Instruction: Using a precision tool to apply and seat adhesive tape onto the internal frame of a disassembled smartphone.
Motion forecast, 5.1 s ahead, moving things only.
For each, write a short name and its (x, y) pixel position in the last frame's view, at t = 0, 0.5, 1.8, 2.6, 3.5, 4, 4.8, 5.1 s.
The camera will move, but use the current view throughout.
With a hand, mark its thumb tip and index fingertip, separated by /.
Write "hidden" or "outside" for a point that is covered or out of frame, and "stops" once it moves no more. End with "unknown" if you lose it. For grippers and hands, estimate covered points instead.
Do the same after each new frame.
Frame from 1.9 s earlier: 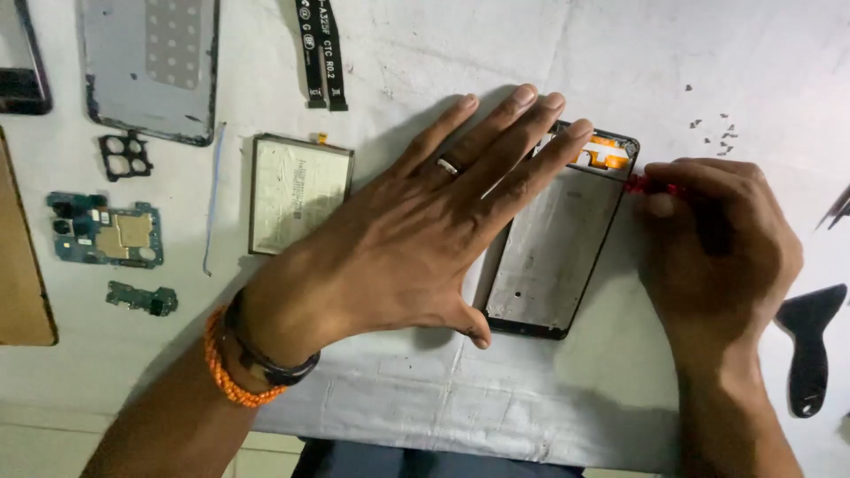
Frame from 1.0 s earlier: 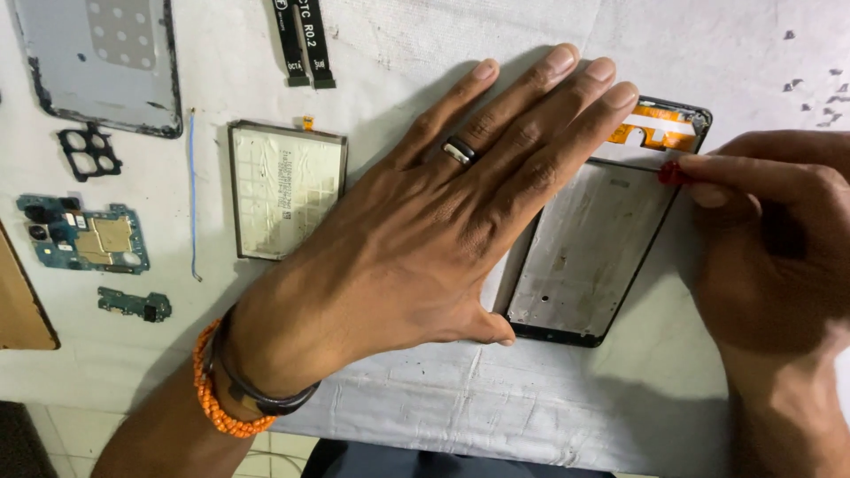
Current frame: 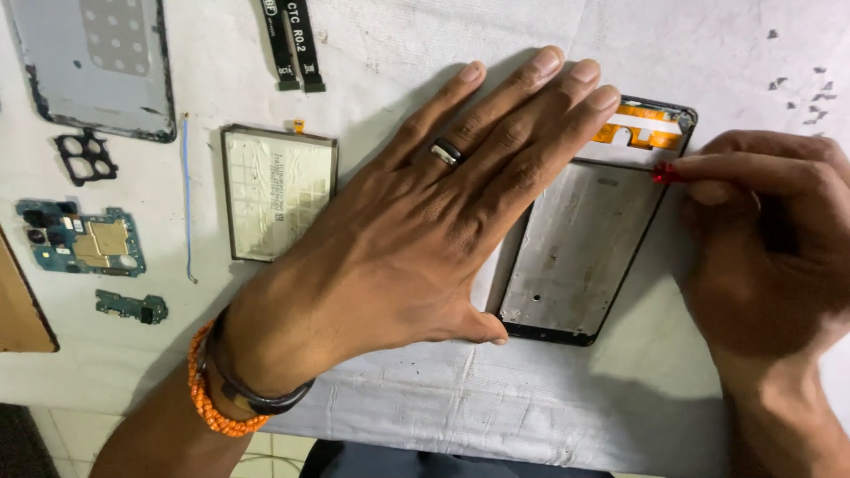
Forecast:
right hand: (709, 177)/(690, 170) (725, 164)/(703, 165) (718, 162)/(687, 163) (728, 166)/(699, 167) (733, 180)/(698, 170) (733, 159)/(696, 171) (729, 164)/(699, 175) (720, 155)/(688, 160)

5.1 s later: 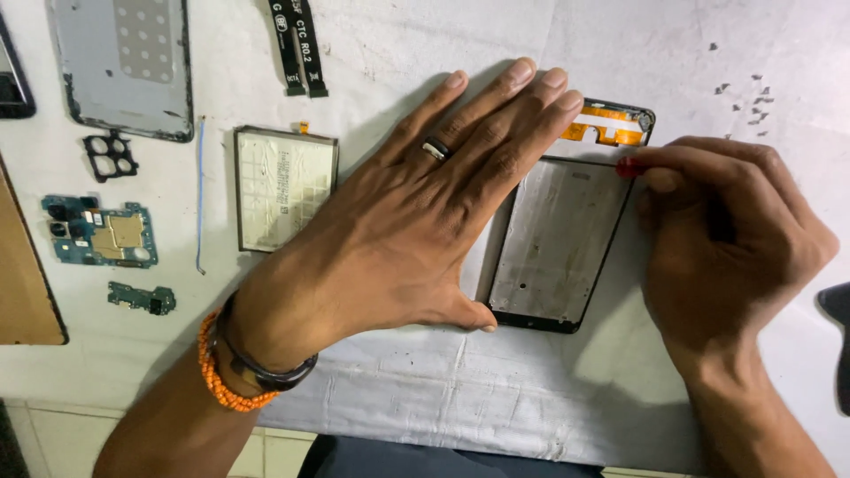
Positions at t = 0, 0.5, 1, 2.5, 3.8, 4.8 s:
red-handled precision screwdriver: (628, 167) (620, 172) (618, 179) stops
right hand: (672, 152)/(644, 157) (637, 157)/(644, 162) (614, 176)/(643, 177) (631, 185)/(650, 151) (656, 181)/(655, 175) (655, 189)/(652, 170)

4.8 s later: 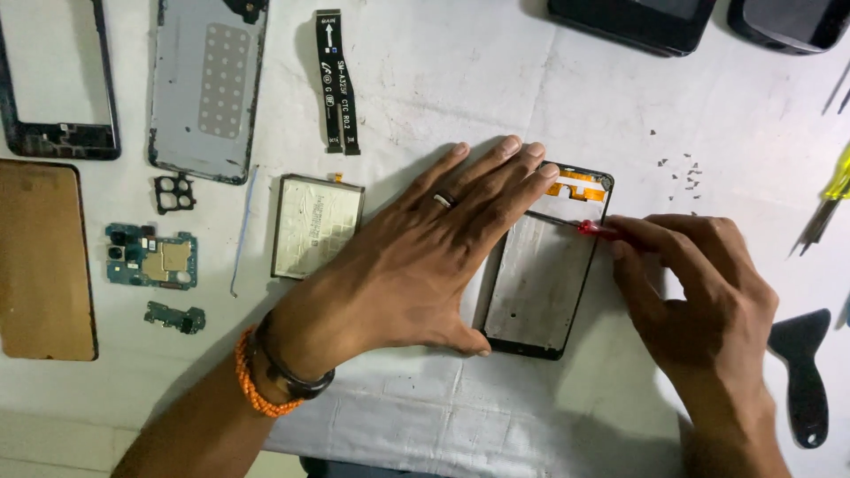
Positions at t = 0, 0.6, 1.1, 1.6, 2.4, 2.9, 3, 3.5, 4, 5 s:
red-handled precision screwdriver: (588, 228) (586, 231) (590, 230) (588, 233) (591, 222) (591, 228) (593, 231) (587, 241) (589, 240) (582, 259)
right hand: (620, 235)/(616, 220) (609, 229)/(625, 229) (612, 233)/(620, 231) (620, 242)/(611, 223) (613, 219)/(626, 211) (607, 223)/(633, 230) (612, 229)/(626, 218) (611, 257)/(626, 220) (613, 254)/(613, 223) (617, 271)/(606, 257)

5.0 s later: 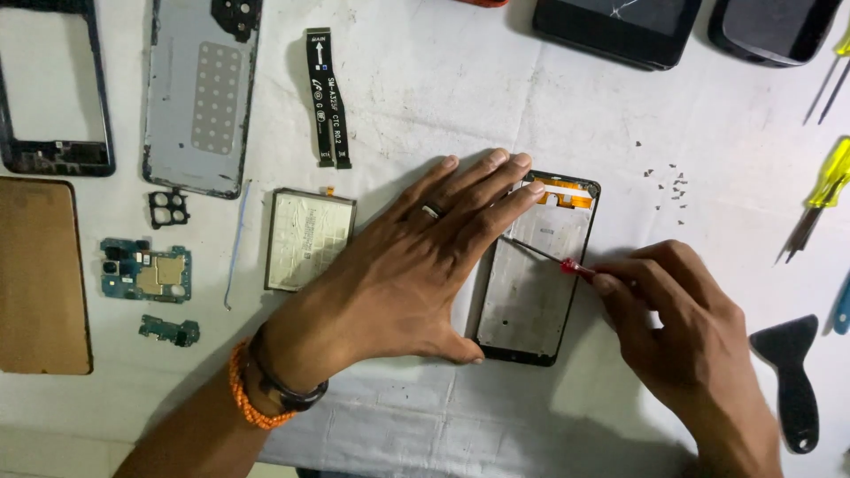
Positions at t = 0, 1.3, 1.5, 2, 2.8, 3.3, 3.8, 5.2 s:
red-handled precision screwdriver: (570, 267) (569, 274) (568, 278) (570, 285) (588, 241) stops
right hand: (603, 278)/(593, 265) (600, 279)/(582, 274) (592, 294)/(587, 260) (585, 294)/(581, 278) (607, 246)/(600, 233) (603, 236)/(607, 228) (604, 248)/(605, 220) (599, 237)/(614, 235)

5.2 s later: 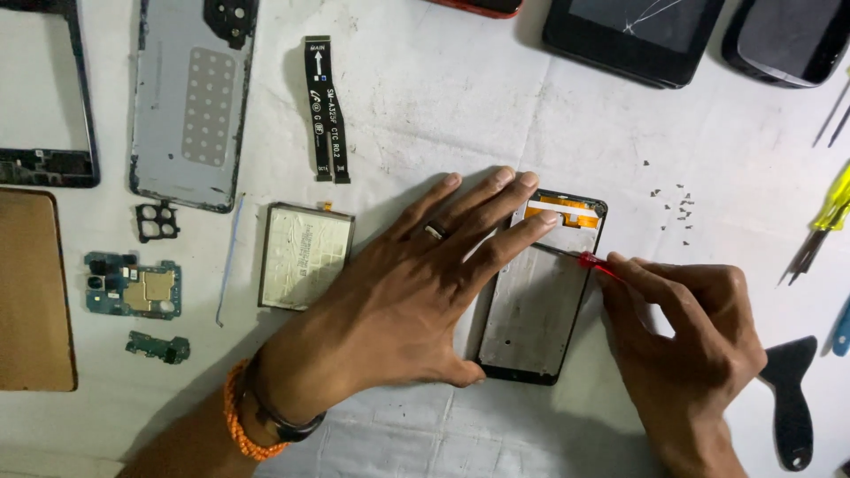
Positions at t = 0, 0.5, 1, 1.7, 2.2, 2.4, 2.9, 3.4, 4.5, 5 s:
red-handled precision screwdriver: (588, 260) (589, 259) (589, 261) (586, 264) (588, 265) (589, 263) (586, 269) (644, 244) (592, 264) (593, 261)
right hand: (604, 258)/(621, 258) (623, 264)/(620, 245) (602, 267)/(627, 253) (600, 272)/(619, 253) (605, 277)/(620, 251) (613, 269)/(621, 250) (605, 272)/(624, 276) (645, 250)/(669, 264) (609, 272)/(606, 267) (604, 271)/(609, 253)

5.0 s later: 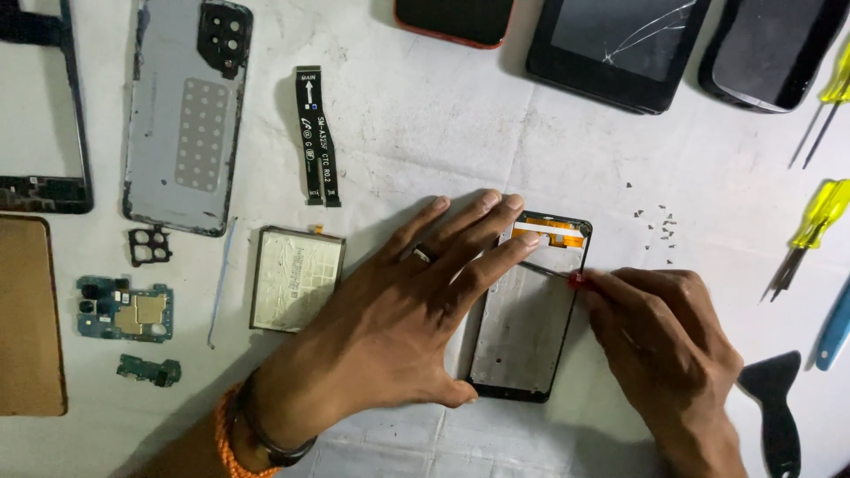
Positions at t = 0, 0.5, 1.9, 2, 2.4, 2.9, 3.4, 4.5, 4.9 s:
red-handled precision screwdriver: (576, 280) (576, 284) (574, 287) (574, 286) (568, 291) stops
right hand: (587, 290)/(591, 273) (585, 291)/(606, 269) (589, 288)/(596, 288) (587, 302)/(601, 269) (586, 297)/(595, 289) (596, 309)/(592, 284) (582, 323)/(597, 285) (585, 308)/(602, 299) (593, 313)/(590, 288)

